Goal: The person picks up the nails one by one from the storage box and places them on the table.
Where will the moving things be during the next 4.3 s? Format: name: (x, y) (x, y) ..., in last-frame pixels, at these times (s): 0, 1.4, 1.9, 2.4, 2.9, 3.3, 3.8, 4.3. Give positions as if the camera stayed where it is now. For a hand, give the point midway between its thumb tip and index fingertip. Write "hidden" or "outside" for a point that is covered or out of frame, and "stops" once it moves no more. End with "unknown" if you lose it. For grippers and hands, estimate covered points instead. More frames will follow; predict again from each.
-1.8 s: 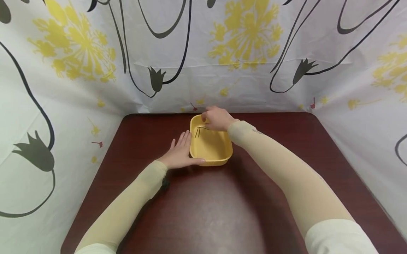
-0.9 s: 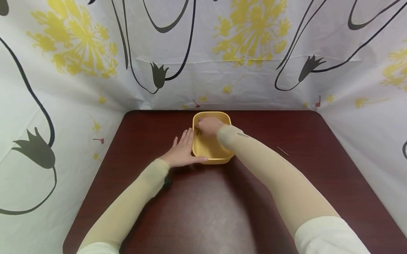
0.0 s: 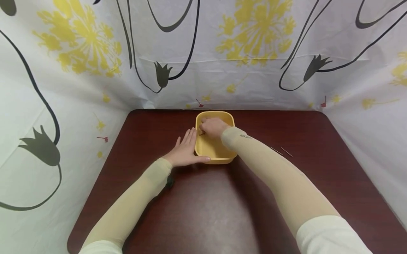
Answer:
thin metal nail: hidden (214, 129) (217, 130) (227, 130) (237, 133) (248, 134) (264, 141) (277, 150)
right hand: (207, 133) (219, 129) (223, 131) (235, 130) (247, 134) (257, 137) (274, 144) (284, 150)

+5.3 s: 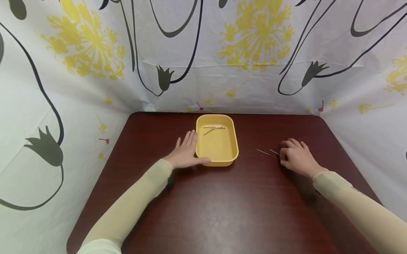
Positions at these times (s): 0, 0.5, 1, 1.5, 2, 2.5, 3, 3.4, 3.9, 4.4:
right hand: (286, 160) (284, 157) (277, 147) (264, 136) (248, 127) (233, 123) (218, 123) (212, 127) (209, 131) (209, 135)

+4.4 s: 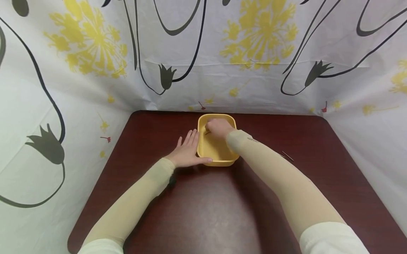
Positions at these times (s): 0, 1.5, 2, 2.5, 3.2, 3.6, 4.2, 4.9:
thin metal nail: (208, 133) (211, 134) (212, 135) (219, 133) (234, 131) (247, 134) (261, 145) (265, 155)
right hand: (211, 134) (215, 136) (216, 135) (224, 134) (239, 133) (252, 137) (268, 147) (273, 158)

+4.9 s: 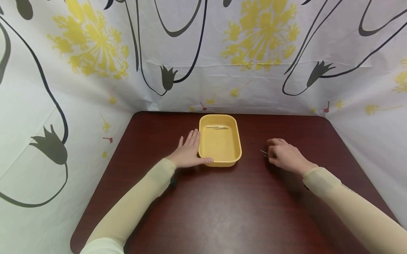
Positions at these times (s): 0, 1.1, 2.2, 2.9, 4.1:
left hand: (209, 145) (210, 137) (213, 121) (217, 118) (221, 126)
right hand: (275, 159) (270, 154) (242, 144) (237, 145) (236, 145)

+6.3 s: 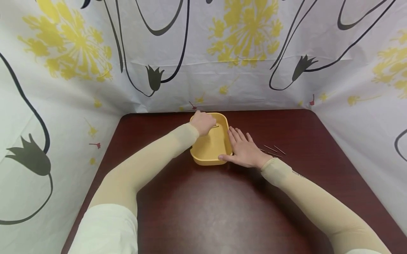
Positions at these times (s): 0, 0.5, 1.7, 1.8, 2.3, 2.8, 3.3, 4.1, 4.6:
thin metal nail: (210, 126) (207, 124) (171, 138) (170, 140) (166, 147) (165, 149) (162, 149) hidden hidden
left hand: (214, 128) (208, 126) (172, 140) (171, 141) (169, 145) (169, 147) (170, 135) (197, 116) (206, 118)

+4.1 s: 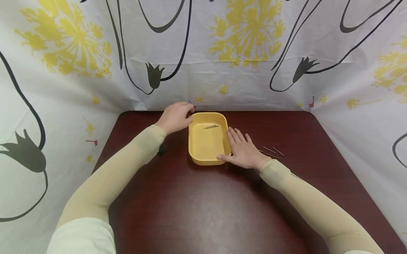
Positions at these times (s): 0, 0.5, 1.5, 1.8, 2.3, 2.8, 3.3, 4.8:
left hand: (196, 115) (205, 118) (206, 118) (209, 122) (208, 126) (210, 127) (210, 126) (206, 127)

